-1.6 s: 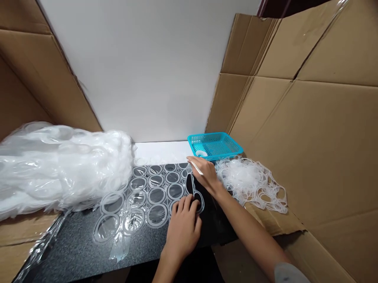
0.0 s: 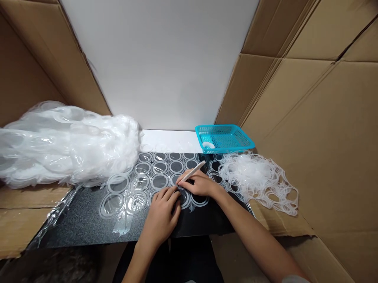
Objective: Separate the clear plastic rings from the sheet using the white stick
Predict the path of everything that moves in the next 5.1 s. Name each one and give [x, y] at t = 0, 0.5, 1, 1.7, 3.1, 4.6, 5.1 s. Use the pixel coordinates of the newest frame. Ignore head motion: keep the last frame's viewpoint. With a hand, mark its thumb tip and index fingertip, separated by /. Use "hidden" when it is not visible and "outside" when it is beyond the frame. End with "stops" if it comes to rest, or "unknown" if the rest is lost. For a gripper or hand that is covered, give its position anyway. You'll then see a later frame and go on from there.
white stick tool: [192, 172] [196, 168] [195, 170] [192, 182] [201, 186] [208, 195] [206, 193]
left hand: [178, 202]/[184, 195] [177, 202]/[183, 198] [179, 202]/[183, 197] [178, 202]/[183, 194] [177, 218]/[183, 215] [177, 216]/[185, 212] [177, 216]/[185, 212]
right hand: [179, 184]/[175, 187] [181, 179]/[179, 182] [180, 181]/[178, 183] [178, 186]/[174, 189] [185, 197]/[181, 201] [187, 201]/[182, 202] [188, 202]/[183, 203]

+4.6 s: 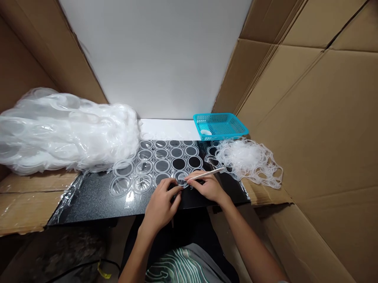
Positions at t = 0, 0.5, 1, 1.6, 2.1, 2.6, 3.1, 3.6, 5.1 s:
white stick tool: [206, 174] [204, 173] [203, 174] [202, 175] [201, 191] [201, 177] [202, 169] [202, 168] [199, 191]

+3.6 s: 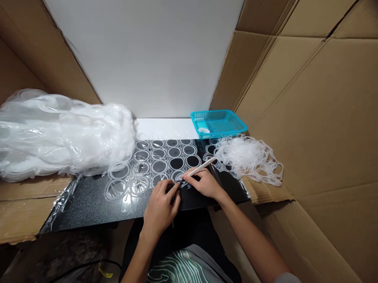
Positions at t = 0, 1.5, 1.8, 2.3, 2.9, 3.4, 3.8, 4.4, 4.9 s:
white stick tool: [200, 168] [197, 192] [197, 169] [200, 175] [187, 155] [169, 158] [173, 155] [172, 157] [171, 168]
left hand: [177, 192]/[182, 184] [176, 191]/[181, 186] [176, 193]/[181, 184] [179, 189]/[181, 183] [179, 192]/[182, 190] [159, 187]/[163, 184] [161, 187]/[159, 175] [161, 186]/[159, 172] [158, 186]/[159, 176]
right hand: [184, 177]/[181, 179] [181, 184]/[176, 183] [182, 178]/[178, 180] [183, 180]/[178, 182] [180, 151]/[177, 149] [157, 169]/[157, 170] [159, 166]/[162, 170] [159, 168]/[160, 172] [158, 174]/[156, 175]

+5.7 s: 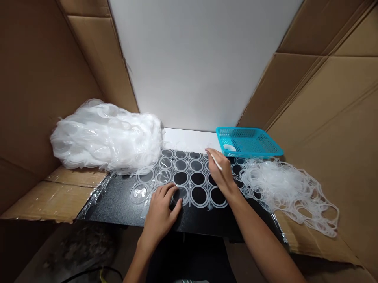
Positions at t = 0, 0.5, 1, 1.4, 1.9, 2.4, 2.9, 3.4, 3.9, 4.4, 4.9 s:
white stick tool: [215, 161] [193, 180] [193, 181] [193, 182] [193, 181] [199, 202] [200, 178] [196, 187] [198, 211] [212, 169] [276, 212]
left hand: [179, 199]/[180, 189] [169, 207]/[180, 208] [171, 206]/[181, 206] [174, 206]/[183, 206] [174, 205]/[183, 206] [175, 207]/[183, 208] [175, 209]/[182, 210] [175, 209]/[180, 199] [175, 208]/[180, 195] [177, 206]/[182, 201] [176, 208]/[181, 201]
right hand: [208, 155]/[201, 151] [179, 194]/[181, 195] [179, 196]/[183, 196] [180, 197]/[182, 198] [180, 197]/[182, 198] [181, 205]/[177, 205] [193, 167]/[188, 166] [178, 195]/[179, 194] [180, 201]/[177, 186] [203, 157]/[201, 157] [268, 190]/[263, 177]

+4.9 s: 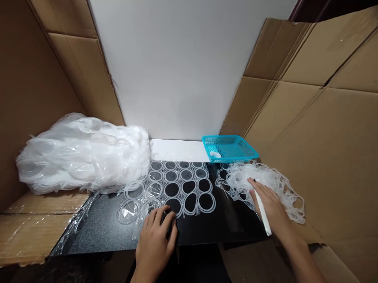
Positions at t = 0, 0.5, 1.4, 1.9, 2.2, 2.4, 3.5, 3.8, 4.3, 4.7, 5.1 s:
white stick tool: [262, 211] [193, 167] [197, 152] [194, 151] [200, 192] [211, 182] [182, 177] [183, 179] [181, 183] [180, 175] [191, 178]
sheet of clear plastic rings: [169, 189] [169, 189] [175, 187] [180, 190] [184, 189] stops
left hand: [171, 222]/[176, 214] [174, 212]/[176, 216] [199, 207]/[207, 205] [204, 217]/[208, 205] [184, 219]/[186, 204] [181, 217]/[181, 203] [174, 214]/[175, 202] [174, 214]/[176, 201] [174, 214]/[176, 201] [174, 214]/[176, 201] [167, 216]/[167, 208]
right hand: [253, 192]/[247, 180] [192, 164]/[193, 157] [201, 143]/[200, 144] [193, 147]/[191, 145] [196, 180]/[192, 180] [192, 178]/[183, 177] [170, 187]/[169, 193] [171, 187]/[170, 192] [170, 191]/[166, 193] [176, 172]/[170, 169] [178, 180]/[170, 176]

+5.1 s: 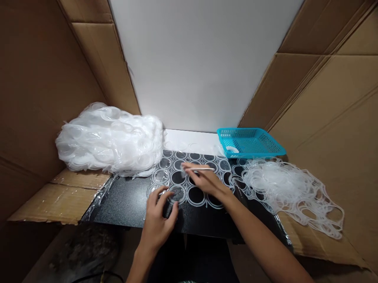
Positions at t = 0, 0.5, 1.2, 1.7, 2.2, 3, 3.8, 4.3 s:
white stick tool: [201, 169] [189, 179] [188, 182] [189, 199] [198, 167] [174, 185] [176, 189] [181, 193]
left hand: [174, 203]/[175, 195] [171, 211]/[178, 204] [172, 211]/[178, 199] [173, 210]/[178, 201] [174, 211]/[177, 205] [154, 211]/[158, 205] [157, 217]/[162, 209] [158, 218]/[162, 210]
right hand: [187, 170]/[180, 165] [177, 192]/[175, 197] [177, 194]/[175, 198] [180, 195]/[173, 194] [186, 165]/[179, 164] [158, 196]/[156, 199] [158, 201]/[155, 204] [162, 192]/[154, 191]

